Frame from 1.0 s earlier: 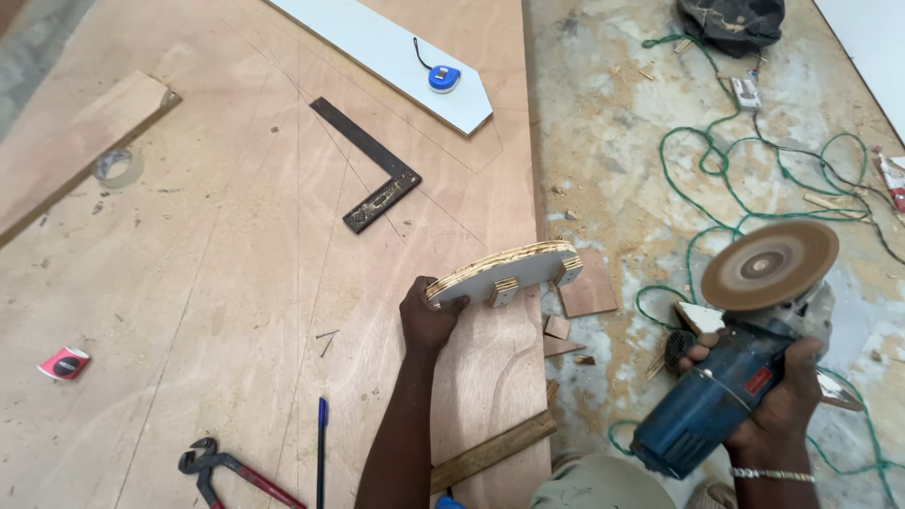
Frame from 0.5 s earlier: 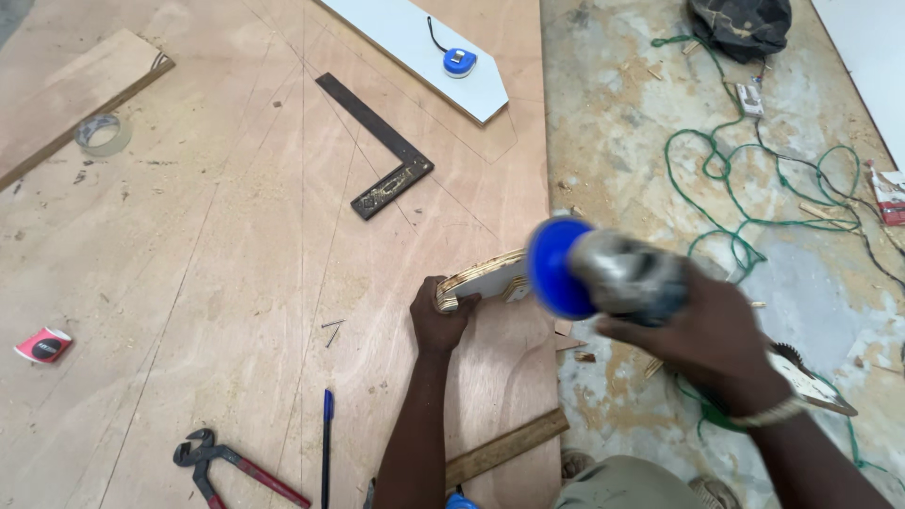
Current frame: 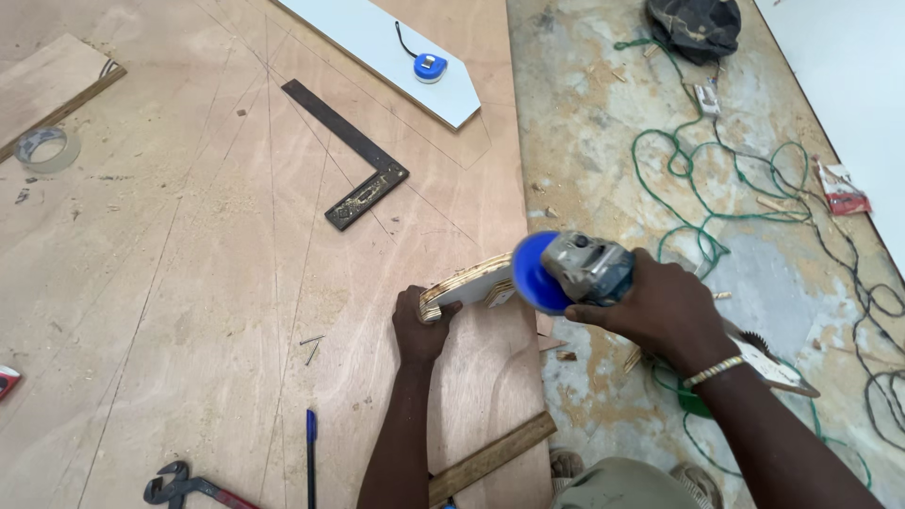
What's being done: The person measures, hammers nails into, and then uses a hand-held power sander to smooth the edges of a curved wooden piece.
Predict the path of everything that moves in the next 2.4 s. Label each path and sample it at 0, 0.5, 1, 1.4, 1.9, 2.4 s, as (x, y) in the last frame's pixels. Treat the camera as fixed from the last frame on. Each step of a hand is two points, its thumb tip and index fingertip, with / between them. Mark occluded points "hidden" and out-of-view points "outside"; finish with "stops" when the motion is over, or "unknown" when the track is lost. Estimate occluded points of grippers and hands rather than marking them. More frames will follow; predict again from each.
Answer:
blue power disc sander: (594, 273) (597, 263) (500, 296) (557, 265) (595, 267) (583, 269)
curved plywood piece: (484, 280) (487, 278) (525, 257) (468, 286) (481, 282) (478, 283)
right hand: (567, 319)/(631, 276) (570, 312)/(630, 267) (496, 340)/(535, 278) (540, 316)/(594, 266) (573, 313)/(616, 265) (559, 316)/(617, 264)

